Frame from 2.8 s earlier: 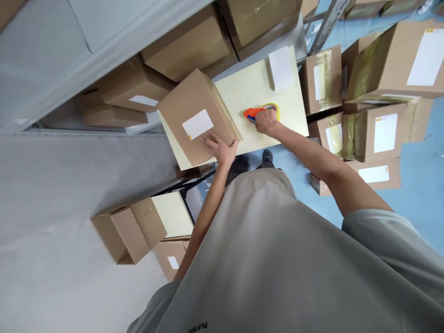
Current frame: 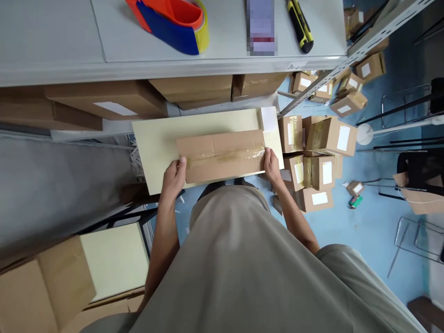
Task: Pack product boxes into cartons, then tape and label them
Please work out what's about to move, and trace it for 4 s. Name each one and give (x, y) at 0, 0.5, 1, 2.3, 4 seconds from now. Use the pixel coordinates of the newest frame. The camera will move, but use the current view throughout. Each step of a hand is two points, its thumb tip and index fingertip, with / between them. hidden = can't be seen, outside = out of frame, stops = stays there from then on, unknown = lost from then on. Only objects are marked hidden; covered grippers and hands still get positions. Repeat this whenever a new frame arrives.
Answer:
flat brown taped carton: (222, 156) (223, 152) (221, 137) (214, 140) (214, 140)
left hand: (185, 156)/(187, 165) (198, 157)/(199, 157) (200, 172)/(190, 158) (245, 135)/(245, 130) (266, 129)/(260, 114)
right hand: (268, 145)/(260, 155) (257, 147)/(249, 153) (256, 167)/(253, 146) (269, 129)/(264, 121) (274, 87)/(272, 91)

